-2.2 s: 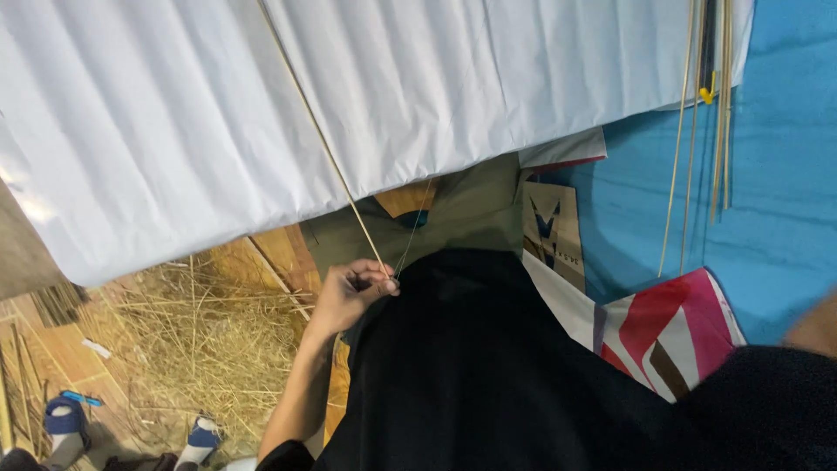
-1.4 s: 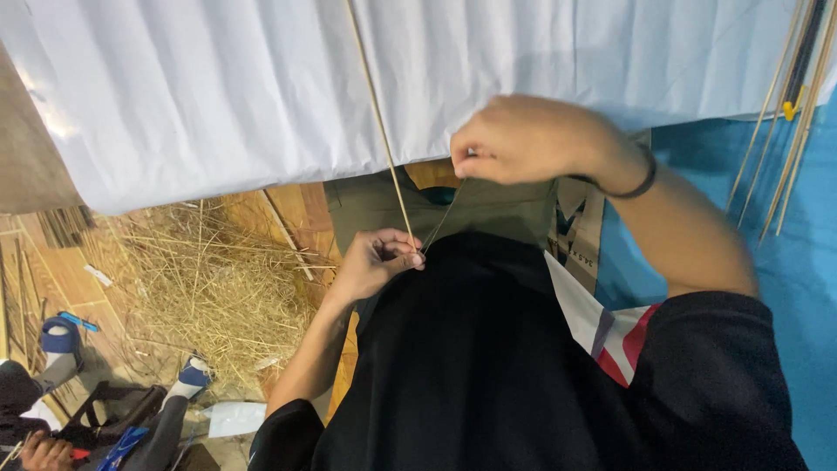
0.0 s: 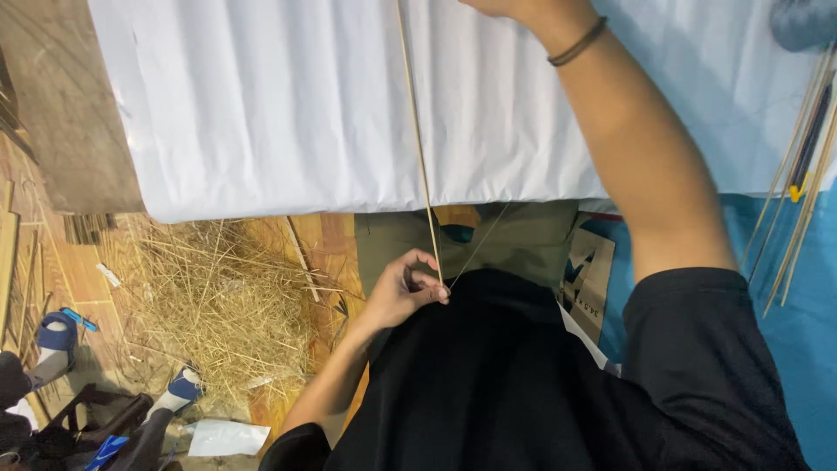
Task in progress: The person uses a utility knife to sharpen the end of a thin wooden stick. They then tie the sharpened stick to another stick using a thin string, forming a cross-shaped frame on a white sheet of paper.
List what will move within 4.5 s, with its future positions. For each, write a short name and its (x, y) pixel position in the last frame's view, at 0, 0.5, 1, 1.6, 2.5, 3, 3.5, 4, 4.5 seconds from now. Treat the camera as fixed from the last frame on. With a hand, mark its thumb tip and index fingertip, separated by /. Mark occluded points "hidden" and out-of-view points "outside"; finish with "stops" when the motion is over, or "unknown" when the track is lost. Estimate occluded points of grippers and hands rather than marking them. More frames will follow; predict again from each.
long thin wooden stick: (420, 144) (419, 129) (416, 121) (413, 120) (275, 144) (267, 153) (252, 118) (265, 111) (268, 118)
thin string: (480, 242) (481, 244) (480, 240) (477, 242) (497, 242) (626, 115) (480, 209) (480, 228) (473, 235)
left hand: (449, 297)/(441, 269) (449, 297)/(441, 269) (448, 295)/(445, 275) (448, 296)/(445, 276) (467, 296)/(455, 284) (462, 229)/(448, 222) (456, 205)/(439, 192) (466, 202)/(450, 190) (458, 204)/(443, 195)

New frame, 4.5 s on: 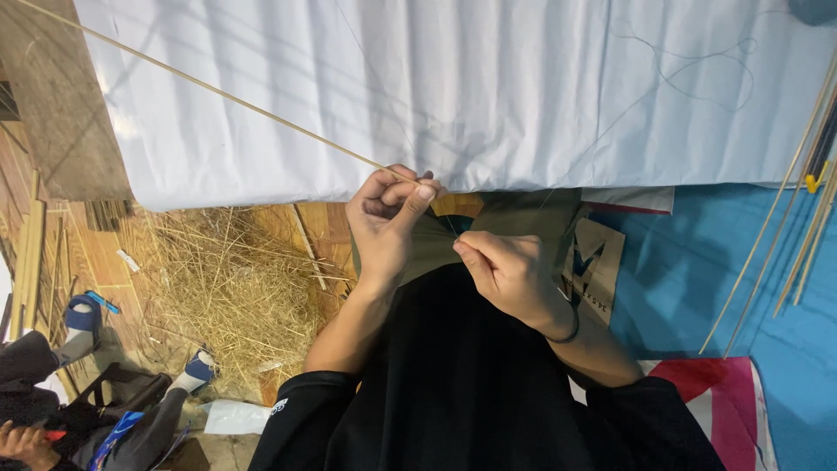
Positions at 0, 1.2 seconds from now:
long thin wooden stick: (229, 97) (324, 104)
thin string: (447, 220) (450, 247)
left hand: (432, 188)/(417, 177) (462, 211)/(448, 201)
right hand: (459, 237)/(457, 251) (447, 273)/(450, 289)

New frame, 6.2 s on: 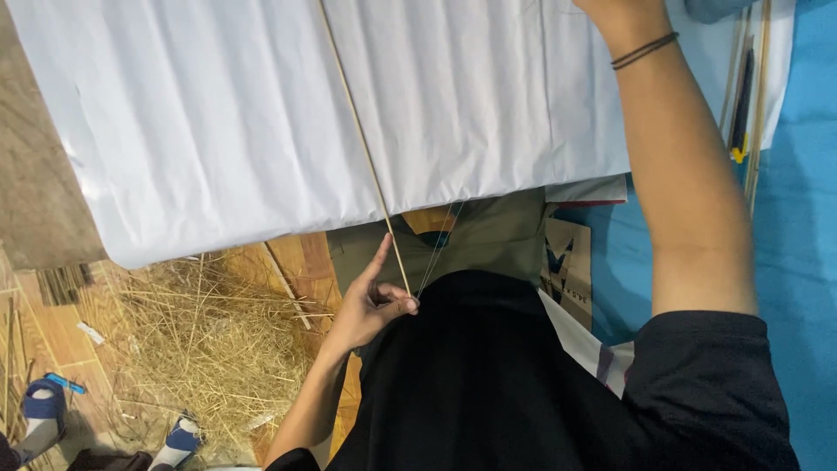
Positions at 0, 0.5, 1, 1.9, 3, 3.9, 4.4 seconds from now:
long thin wooden stick: (366, 149) (362, 153) (221, 148) (248, 184) (321, 135) (307, 184) (308, 177)
thin string: (438, 249) (441, 247) (471, 218) (459, 220) (508, 174) (500, 184) (501, 186)
left hand: (415, 309)/(388, 234) (417, 307)/(402, 252) (414, 277)/(405, 261) (444, 216)/(415, 201) (504, 153)/(473, 148) (488, 172)/(462, 173) (486, 170)/(460, 171)

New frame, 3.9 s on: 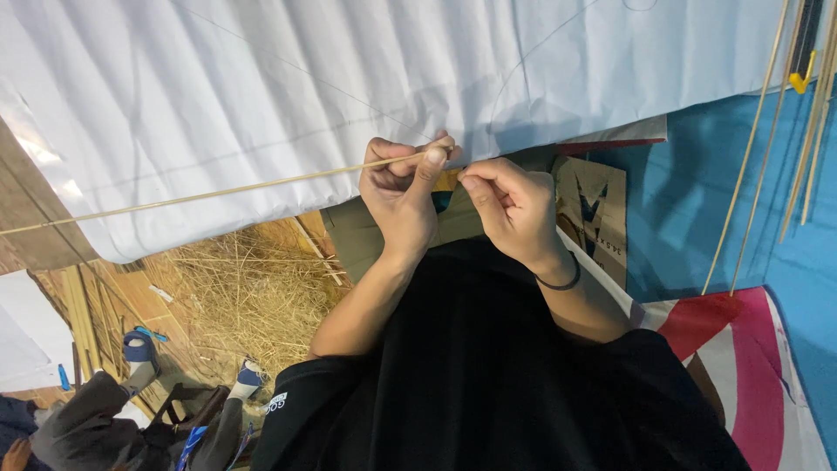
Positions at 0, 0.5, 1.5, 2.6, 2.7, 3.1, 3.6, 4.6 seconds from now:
long thin wooden stick: (225, 191) (224, 183) (233, 174) (247, 172) (246, 177) (243, 180) (249, 206) (254, 192)
thin string: (459, 162) (460, 165) (466, 154) (473, 158) (469, 161) (463, 171) (467, 185) (475, 172)
left hand: (443, 149)/(414, 151) (439, 148)/(411, 150) (450, 167)/(439, 159) (464, 178)/(453, 169) (463, 179)/(451, 170) (454, 173)/(444, 163) (457, 173)/(451, 169) (459, 181)/(456, 172)
right hand: (467, 169)/(459, 178) (475, 172)/(466, 179) (455, 158)/(451, 159) (476, 142)/(473, 143) (468, 145)/(464, 145) (448, 177)/(451, 187) (471, 185)/(466, 188) (479, 161)/(479, 165)

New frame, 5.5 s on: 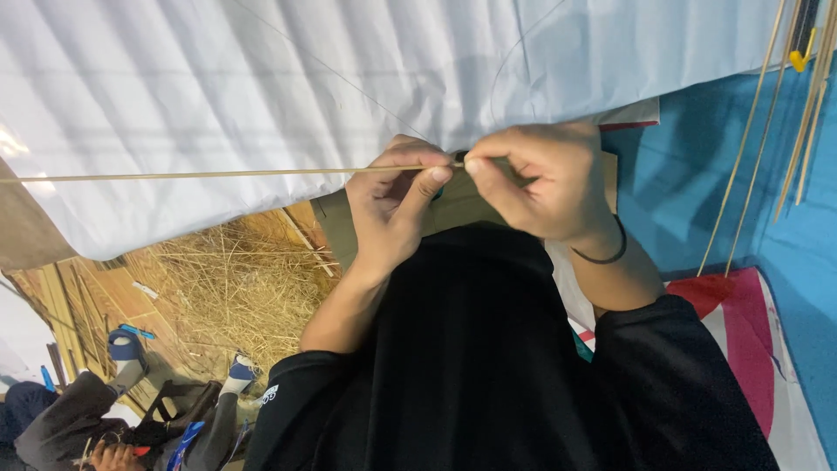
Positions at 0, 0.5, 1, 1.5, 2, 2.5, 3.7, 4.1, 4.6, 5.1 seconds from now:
long thin wooden stick: (233, 174) (225, 172) (212, 174) (197, 181) (194, 171) (198, 198) (195, 220) (187, 224) (180, 213) (165, 202)
thin string: (462, 161) (454, 172) (451, 159) (442, 159) (437, 163) (448, 151) (434, 146) (438, 163) (443, 169) (445, 183)
left hand: (447, 165)/(447, 158) (438, 166)/(440, 158) (436, 167)/(438, 159) (428, 150)/(427, 144) (425, 147)/(424, 140) (437, 148)/(434, 145) (428, 144)/(425, 139) (421, 138)/(419, 138) (407, 126)/(406, 128) (402, 120)/(401, 120)
right hand: (466, 154)/(459, 161) (457, 166)/(445, 181) (451, 148)/(444, 157) (467, 170)/(448, 166) (466, 185)/(436, 202) (453, 160)/(451, 147) (442, 149)/(434, 125) (453, 170)/(469, 171) (466, 199)/(477, 212) (472, 218)/(477, 236)

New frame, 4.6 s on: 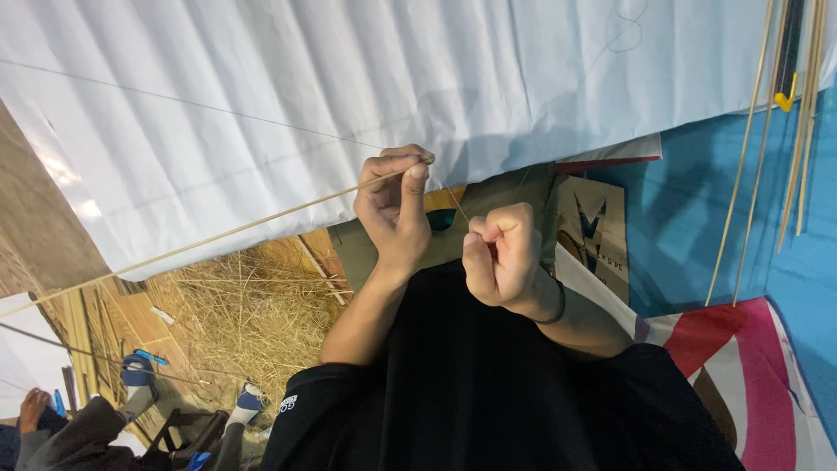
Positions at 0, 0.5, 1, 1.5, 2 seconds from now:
long thin wooden stick: (220, 235) (208, 226) (151, 244) (233, 236) (311, 149)
thin string: (452, 199) (455, 211) (469, 216) (451, 296) (440, 312)
left hand: (421, 161)/(420, 162) (416, 155)/(415, 155) (410, 199)/(409, 199) (402, 311)/(393, 315) (416, 320)/(407, 320)
right hand: (475, 226)/(485, 238) (480, 243)/(485, 260) (533, 227)/(541, 245) (503, 266)/(502, 273) (463, 294)/(467, 293)

